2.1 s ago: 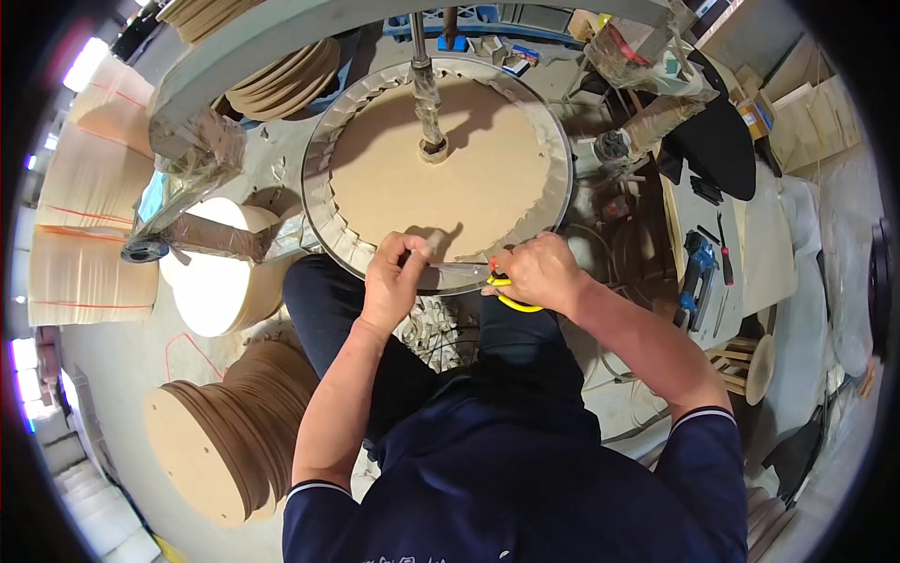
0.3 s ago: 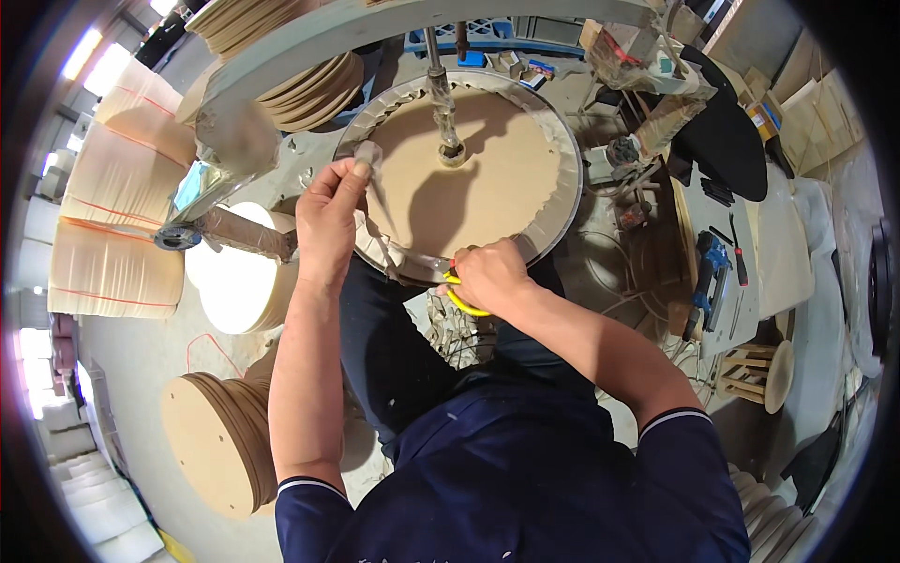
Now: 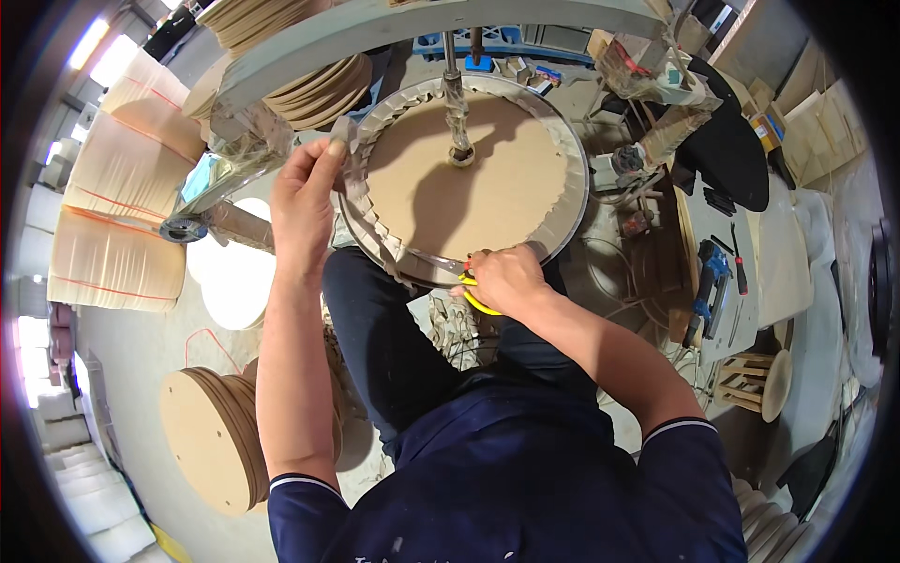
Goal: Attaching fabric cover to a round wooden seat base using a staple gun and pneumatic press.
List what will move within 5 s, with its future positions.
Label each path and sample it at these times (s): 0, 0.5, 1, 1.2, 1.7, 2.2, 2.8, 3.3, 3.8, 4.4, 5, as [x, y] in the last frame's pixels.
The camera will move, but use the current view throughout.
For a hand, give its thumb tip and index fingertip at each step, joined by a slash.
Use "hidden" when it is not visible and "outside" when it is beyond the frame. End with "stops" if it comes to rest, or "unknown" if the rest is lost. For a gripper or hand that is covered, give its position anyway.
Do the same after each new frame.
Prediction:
yellow-handled scissors: [464, 276] [513, 271] [525, 270] [512, 272] [505, 277] [511, 279] [523, 278] [516, 277] [507, 278] [514, 280] [516, 282]
beige fabric strip: [357, 197] [234, 275] hidden hidden hidden hidden hidden hidden hidden hidden hidden
beige fabric strip: hidden hidden hidden hidden hidden hidden [443, 238] [447, 255] [450, 257] [454, 253] [462, 245]
left hand: [334, 145]/[341, 143] [151, 284]/[148, 276] [353, 296]/[346, 277] [427, 269]/[427, 251] [436, 266]/[434, 262] [444, 265]/[440, 262] [439, 238]/[442, 242] [442, 260]/[437, 253] [443, 267]/[441, 261] [446, 265]/[444, 261] [455, 249]/[457, 252]
right hand: [451, 291]/[483, 267] [507, 288]/[523, 263] [520, 296]/[539, 260] [508, 296]/[527, 260] [502, 301]/[518, 268] [505, 303]/[525, 271] [518, 305]/[541, 269] [515, 298]/[536, 267] [503, 300]/[524, 267] [504, 308]/[527, 272] [512, 301]/[536, 273]

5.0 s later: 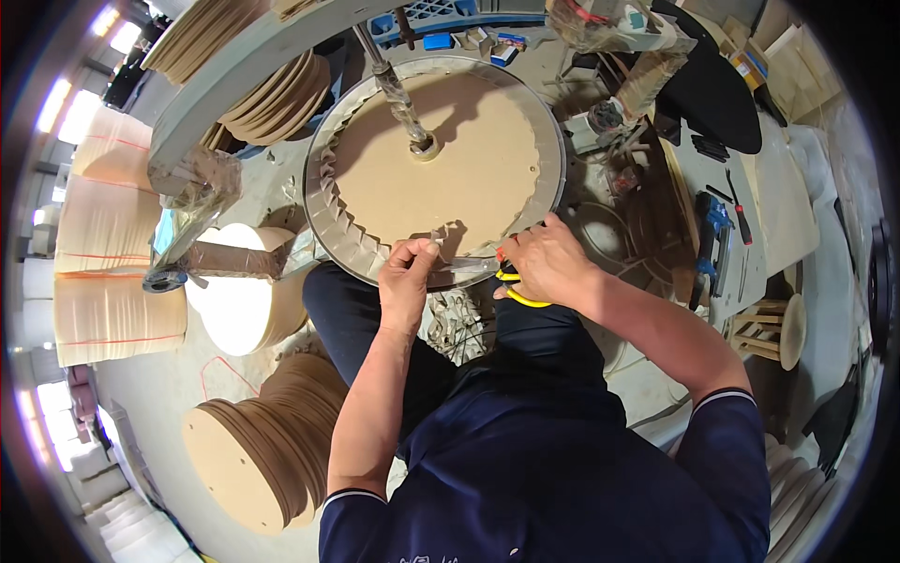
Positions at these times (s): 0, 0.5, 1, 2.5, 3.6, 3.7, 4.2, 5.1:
yellow-handled scissors: [502, 267] [507, 263] [488, 271] [481, 274] [514, 264] [506, 264] [503, 264] [476, 269]
beige fabric strip: [439, 239] [446, 242] [391, 224] [418, 265] [446, 244] [449, 244] [446, 231] [379, 205]
left hand: [432, 245]/[434, 248] [440, 235]/[443, 237] [375, 187]/[383, 188] [416, 264]/[412, 262] [435, 245]/[439, 248] [438, 244]/[442, 247] [435, 227]/[440, 230] [358, 178]/[367, 181]
right hand: [501, 288]/[522, 254] [506, 284]/[529, 253] [488, 296]/[509, 260] [482, 293]/[498, 262] [512, 292]/[533, 255] [508, 286]/[529, 253] [503, 284]/[526, 254] [474, 295]/[497, 259]

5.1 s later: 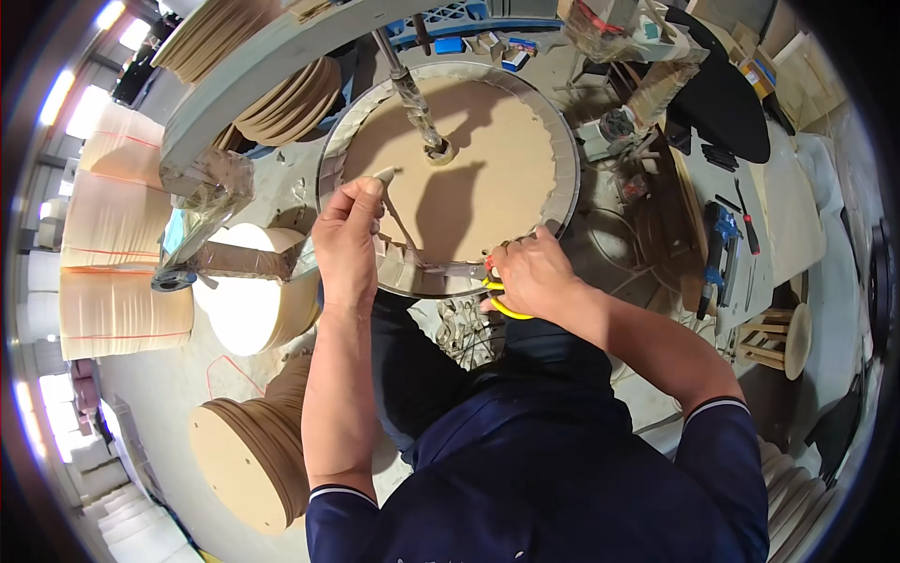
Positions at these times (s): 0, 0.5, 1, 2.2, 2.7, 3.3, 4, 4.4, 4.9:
yellow-handled scissors: [488, 276] [479, 276] [519, 268] [512, 271] [501, 275] [493, 277] [520, 269] stops
beige fabric strip: [394, 211] [329, 239] [444, 257] [449, 239] [447, 224] [369, 216] [449, 256] [445, 247] [434, 244]
left hand: [373, 183]/[382, 187] [302, 213]/[309, 214] [443, 266]/[441, 253] [449, 235]/[452, 238] [445, 203]/[448, 204] [337, 177]/[345, 179] [447, 263]/[442, 257] [446, 246]/[444, 250] [422, 227]/[431, 232]
right hand: [485, 302]/[508, 266] [473, 298]/[496, 269] [517, 292]/[538, 259] [508, 294]/[534, 261] [501, 300]/[520, 264] [487, 299]/[508, 271] [515, 297]/[537, 259] [516, 299]/[537, 260] [520, 301]/[543, 265]

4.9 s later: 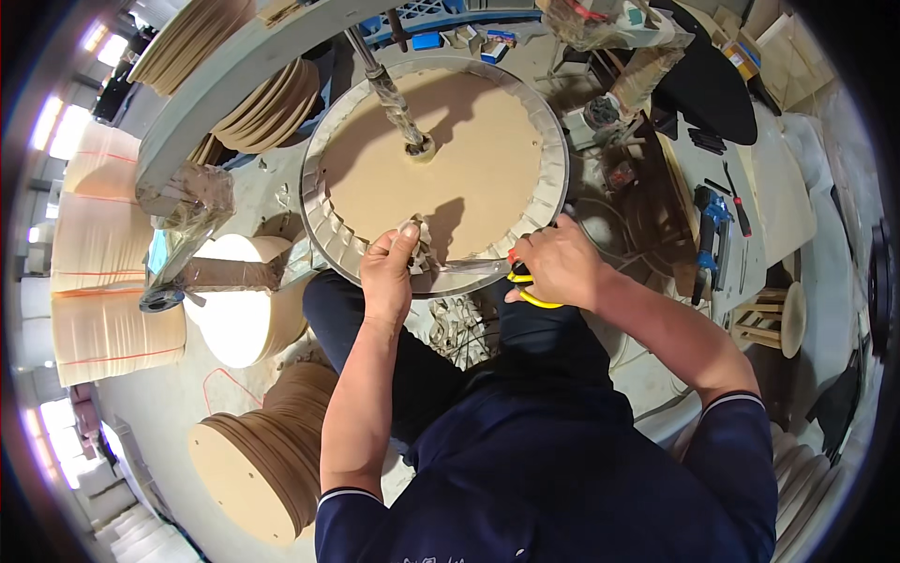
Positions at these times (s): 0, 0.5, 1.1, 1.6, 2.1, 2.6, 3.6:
yellow-handled scissors: [513, 267] [507, 268] [510, 269] [494, 271] [506, 268] [519, 259] [481, 273]
beige fabric strip: [422, 245] [407, 237] [429, 264] [425, 264] [415, 256] [421, 242] [364, 217]
left hand: [408, 228]/[418, 233] [396, 218]/[401, 228] [431, 278]/[431, 253] [422, 264]/[420, 261] [407, 244]/[414, 241] [407, 221]/[419, 220] [337, 185]/[350, 174]
right hand: [512, 297]/[534, 259] [505, 294]/[529, 260] [510, 296]/[532, 261] [496, 298]/[512, 263] [506, 294]/[528, 260] [516, 286]/[538, 250] [480, 298]/[502, 266]

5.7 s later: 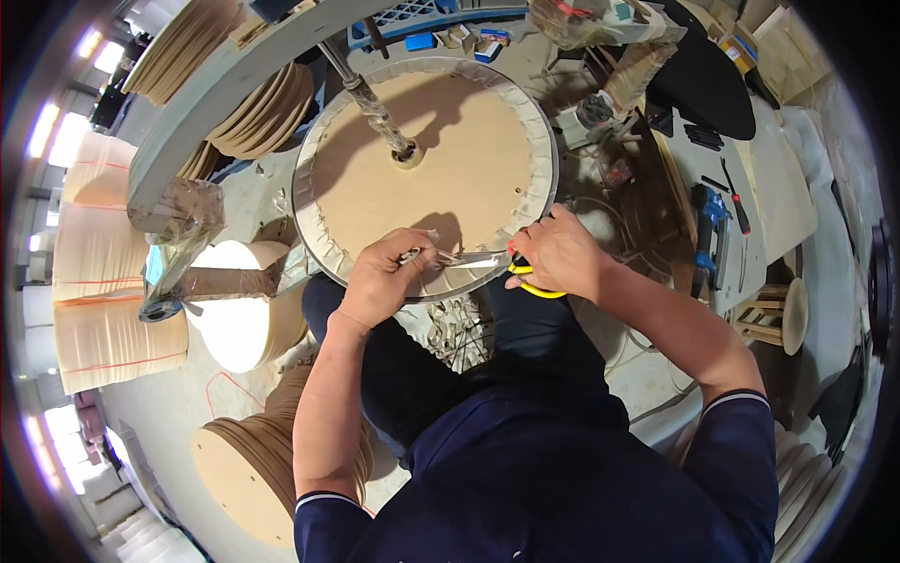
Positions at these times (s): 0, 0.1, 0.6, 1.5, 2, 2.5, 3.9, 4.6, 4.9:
yellow-handled scissors: [513, 262] [519, 262] [519, 263] [498, 265] [502, 263] [484, 272] [450, 282] [511, 297] [557, 268]
beige fabric strip: [427, 256] [427, 243] [418, 246] [415, 234] [380, 227] [355, 214] [234, 229] hidden hidden
left hand: [431, 258]/[432, 250] [423, 245]/[425, 243] [409, 239]/[413, 241] [396, 216]/[399, 218] [365, 198]/[369, 198] [335, 183]/[340, 184] [183, 219]/[190, 201] [302, 361]/[297, 353] [309, 310]/[304, 297]
right hand: [513, 287]/[530, 249] [520, 286]/[539, 252] [524, 268]/[534, 248] [496, 291]/[517, 251] [496, 297]/[516, 254] [476, 302]/[500, 264] [439, 309]/[476, 277] [498, 319]/[532, 300] [539, 284]/[571, 283]

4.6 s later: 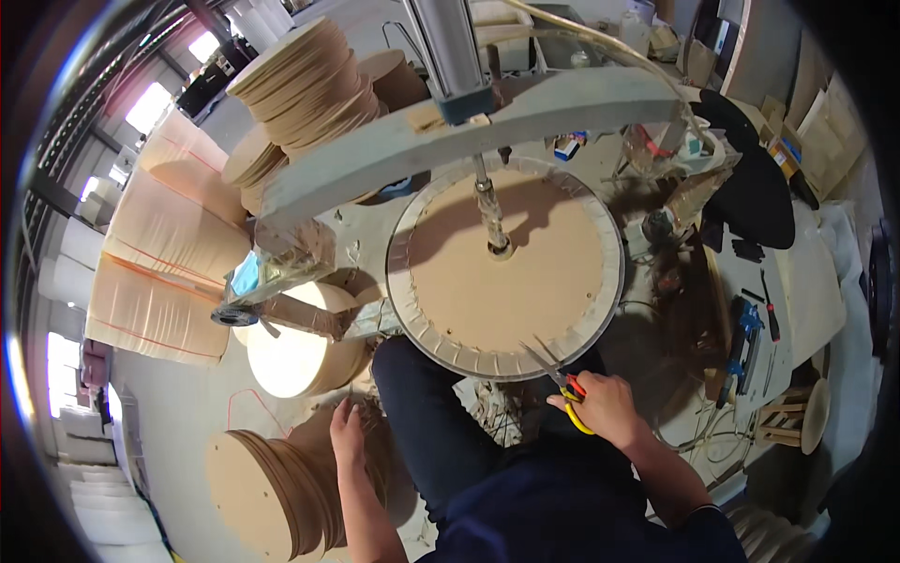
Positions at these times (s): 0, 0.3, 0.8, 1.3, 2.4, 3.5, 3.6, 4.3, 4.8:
yellow-handled scissors: [565, 386] [609, 365] [729, 381] [746, 381] hidden hidden hidden hidden hidden
round black fabric cover: [750, 187] [750, 187] [750, 187] [750, 187] [738, 169] [768, 170] [771, 164] [737, 358] [771, 372]
left hand: [354, 403]/[348, 394] [382, 360]/[379, 347] [536, 375]/[534, 335] [518, 378]/[510, 333] [506, 374]/[494, 343] [512, 365]/[502, 335] [511, 365]/[501, 336] [519, 378]/[513, 343] [518, 378]/[518, 348]
right hand: [552, 403]/[583, 390] [592, 377]/[618, 379] [719, 379]/[727, 388] [747, 386]/[755, 390] [734, 220]/[738, 216] [792, 190]/[794, 196] [799, 185]/[805, 191] [801, 380]/[790, 380] [832, 425]/[828, 416]

